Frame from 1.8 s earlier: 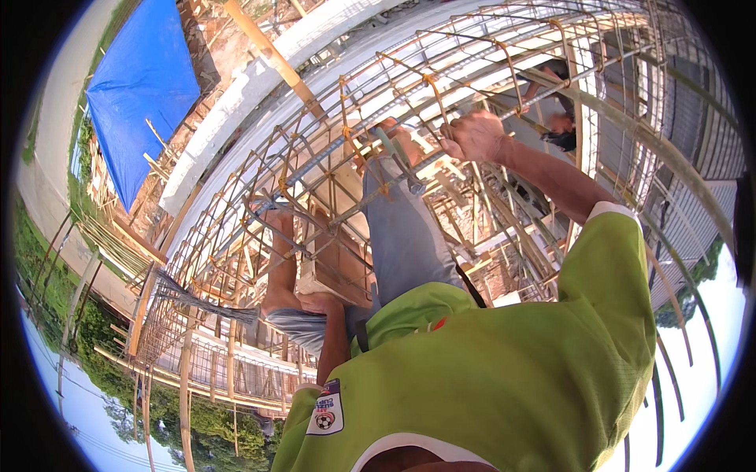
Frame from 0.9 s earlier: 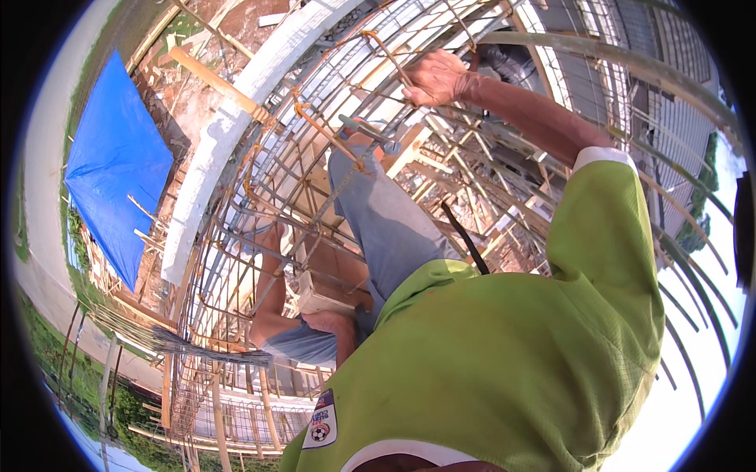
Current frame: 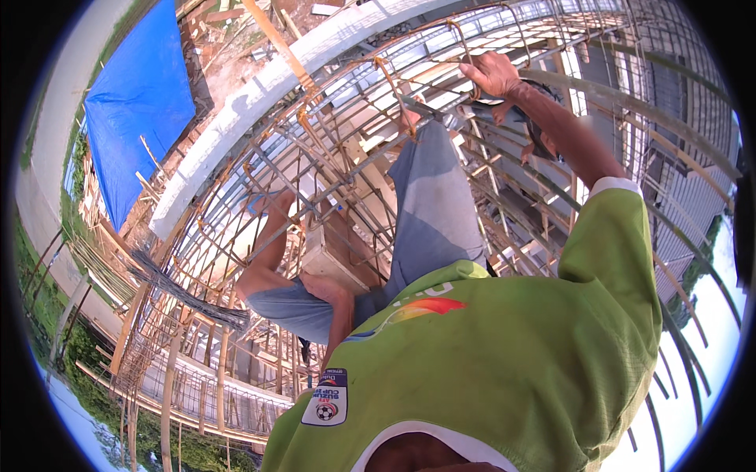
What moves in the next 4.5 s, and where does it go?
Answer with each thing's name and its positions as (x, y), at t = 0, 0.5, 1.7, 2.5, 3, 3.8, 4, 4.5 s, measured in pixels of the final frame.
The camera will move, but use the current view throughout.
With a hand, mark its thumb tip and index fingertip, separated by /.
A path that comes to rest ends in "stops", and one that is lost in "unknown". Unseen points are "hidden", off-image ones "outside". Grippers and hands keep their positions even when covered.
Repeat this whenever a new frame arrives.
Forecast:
hatchet with wooden handle: hidden hidden hidden outside (298, 77) (294, 70) (304, 62) (306, 71)
left hand: (305, 271)/(307, 260) (306, 272)/(272, 268) (301, 176)/(253, 176) (302, 225)/(285, 216) (320, 218)/(303, 224) stops
right hand: (460, 67)/(476, 73) (459, 68)/(470, 61) (438, 113)/(442, 110) (370, 6)/outside (300, 81)/(308, 81) (304, 69)/(310, 66) (293, 72)/(308, 64) (269, 60)/(289, 57)

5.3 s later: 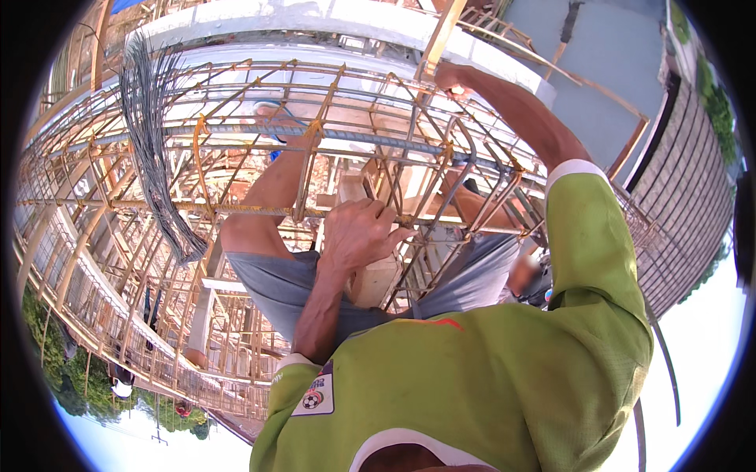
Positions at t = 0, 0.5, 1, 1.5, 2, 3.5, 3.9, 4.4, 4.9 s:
hatchet with wooden handle: (439, 80) (448, 36) (467, 11) (431, 38) (436, 78) (453, 84) (503, 27) (501, 33) (462, 78)
left hand: (409, 235)/(385, 221) (408, 235)/(385, 221) (407, 237)/(385, 226) (407, 235)/(383, 226) (359, 193)/(362, 177) (375, 142)/(370, 136) stops
right hand: (440, 57)/(439, 57) (451, 49)/(451, 51) (460, 16)/(460, 18) (443, 41)/(435, 38) (441, 80)/(441, 86) (471, 90)/(462, 93) (497, 27)/(496, 28) (503, 40)/(501, 48) (476, 83)/(466, 85)

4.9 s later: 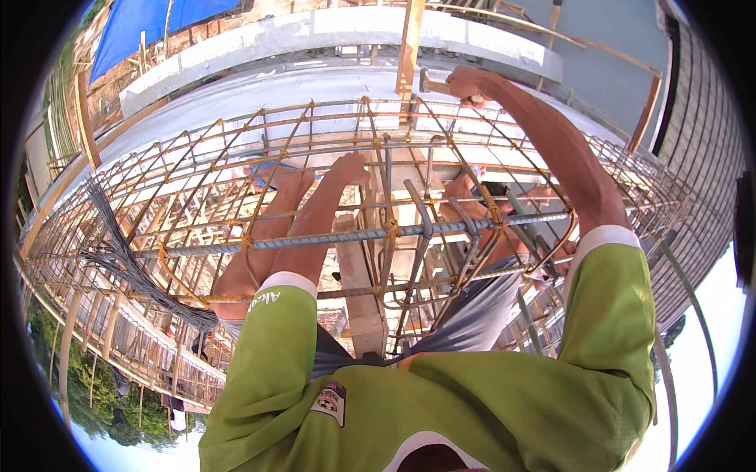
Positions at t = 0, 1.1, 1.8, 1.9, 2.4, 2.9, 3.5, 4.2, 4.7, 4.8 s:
hatchet with wooden handle: (439, 86) (438, 101) (442, 104) (443, 96) (520, 50) (551, 168) (519, 178) (507, 182) (503, 181) (501, 185)
left hand: (361, 173)/(358, 167) (361, 175)/(358, 167) (359, 177)/(356, 170) (362, 175)/(360, 167) (358, 169)/(356, 158) (341, 181)/(346, 170) (368, 249)/(347, 247) (370, 235)/(351, 226) (363, 234)/(345, 228) (361, 236)/(346, 230)
right hand: (456, 89)/(447, 93) (456, 90)/(449, 87) (460, 97)/(449, 94) (463, 101)/(448, 102) (537, 86)/(535, 80) (512, 233)/(520, 219) (486, 225)/(507, 221) (484, 225)/(503, 223) (480, 227)/(499, 224) (478, 230)/(497, 226)

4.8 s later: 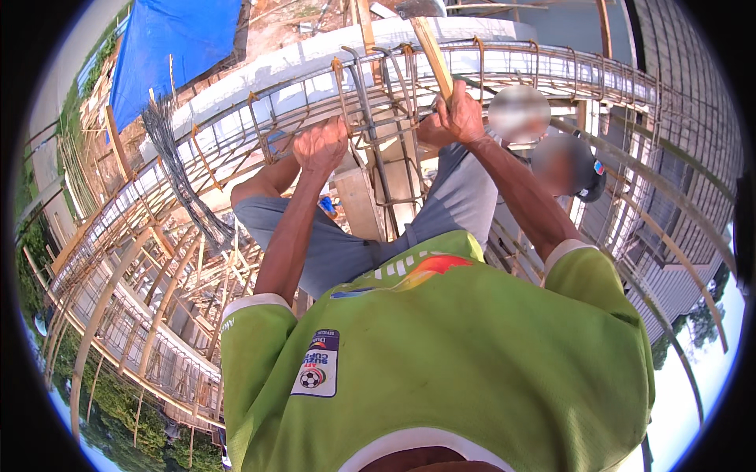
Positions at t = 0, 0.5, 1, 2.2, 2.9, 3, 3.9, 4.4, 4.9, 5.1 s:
hatchet with wooden handle: (435, 57) (416, 53) (423, 54) (462, 58) (507, 67) (501, 66) (388, 21) (395, 47) outside (393, 43)
left hand: (342, 122)/(332, 127) (332, 127)/(322, 129) (336, 117)/(327, 127) (327, 131)/(324, 124) (335, 111)/(329, 106) (333, 111)/(329, 104) (338, 121)/(333, 109) stops
right hand: (437, 100)/(451, 92) (428, 102)/(443, 93) (432, 98)/(446, 90) (447, 104)/(461, 94) (460, 110)/(473, 102) (461, 106)/(476, 101) (400, 19)/(399, 15) (410, 43)/(400, 46) (395, 4)/outside (402, 25)/(394, 24)

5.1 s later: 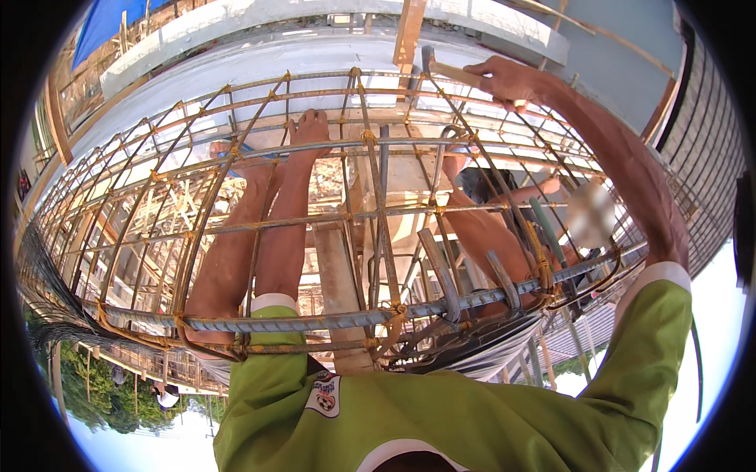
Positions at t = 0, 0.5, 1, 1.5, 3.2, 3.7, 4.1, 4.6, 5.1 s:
hatchet with wooden handle: (456, 74) (502, 18) (467, 56) (646, 150) (296, 324) (301, 245) (307, 256) (328, 253) (332, 265)
green-handled pincers: (546, 237) (546, 237) (546, 237) (546, 237) (546, 237) (542, 228) (614, 379) (541, 308) (474, 152)
left hand: (323, 136)/(320, 117) (324, 136)/(320, 114) (319, 135)/(318, 120) (314, 156)/(301, 130) (315, 323)/(313, 302) (330, 253)/(299, 229) (335, 265)/(304, 232) (349, 271)/(318, 242) (351, 280)/(324, 263)
right hand: (486, 57)/(470, 42) (485, 44)/(476, 22) (490, 79)/(487, 65) (636, 208)/(618, 181) (537, 292)/(562, 276) (536, 238)/(534, 234) (610, 379)/(610, 360) (537, 304)/(529, 288) (475, 165)/(470, 154)

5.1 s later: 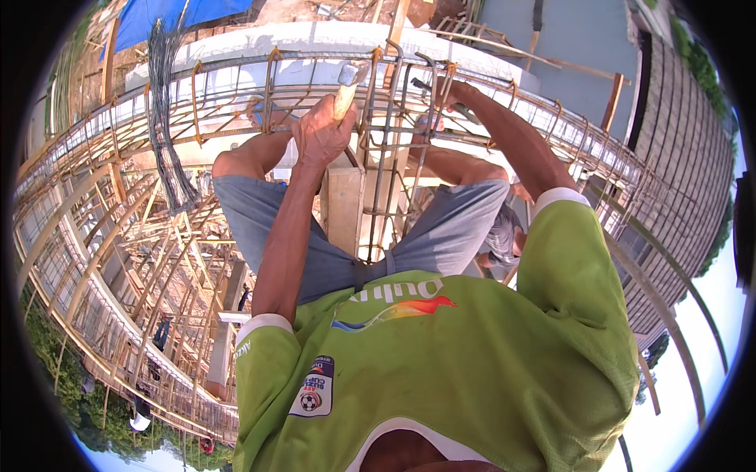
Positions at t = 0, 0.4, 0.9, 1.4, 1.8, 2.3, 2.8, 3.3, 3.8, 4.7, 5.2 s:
hatchet with wooden handle: (344, 99) (346, 101) (344, 102) (345, 103) (344, 105) (343, 104) (340, 126) (340, 120) (371, 135) (316, 47) (319, 45)
green-handled pincers: (432, 90) (424, 80) (420, 81) (419, 83) (417, 80) (412, 77) (410, 95) (406, 100) hidden hidden hidden
left hand: (354, 107)/(338, 105) (355, 107)/(338, 111) (355, 109)/(337, 109) (355, 111)/(336, 108) (355, 112)/(336, 107) (354, 110)/(336, 109) (352, 125)/(334, 123) (348, 121)/(338, 114) (382, 144)/(380, 134) (336, 46)/(326, 40) (340, 44)/(331, 43)
right hand: (434, 98)/(431, 96) (433, 91)/(432, 89) (427, 89)/(426, 87) (421, 87)/(422, 85) (423, 84)/(424, 82) (404, 80)/(406, 78) (407, 87)/(400, 90) (412, 88)/(402, 90) (403, 83)/(392, 80) (401, 104)/(403, 102) (401, 96)/(406, 99)

